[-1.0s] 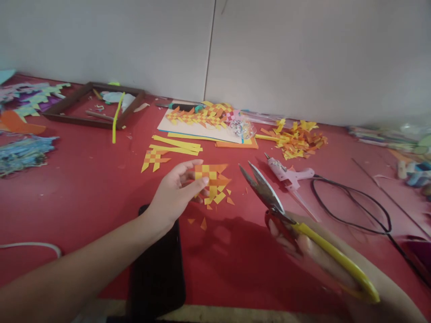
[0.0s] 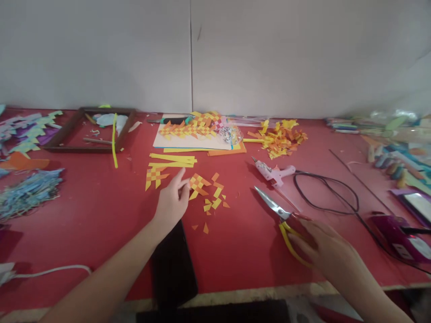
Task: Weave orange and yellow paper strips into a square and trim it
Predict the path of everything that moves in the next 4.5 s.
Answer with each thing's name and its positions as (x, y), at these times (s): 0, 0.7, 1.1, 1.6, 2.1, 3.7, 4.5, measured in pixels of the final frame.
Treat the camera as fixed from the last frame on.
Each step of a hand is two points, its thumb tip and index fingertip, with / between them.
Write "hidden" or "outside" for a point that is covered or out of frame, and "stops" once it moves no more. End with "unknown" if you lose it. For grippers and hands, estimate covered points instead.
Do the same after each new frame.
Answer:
bunch of orange and yellow paper trimmings: (215, 198) (211, 204) (207, 207) (207, 213) (207, 219) hidden hidden
left hand: (189, 185)/(186, 169) (178, 179)/(180, 172) (186, 185)/(190, 177) (185, 186)/(190, 178) stops

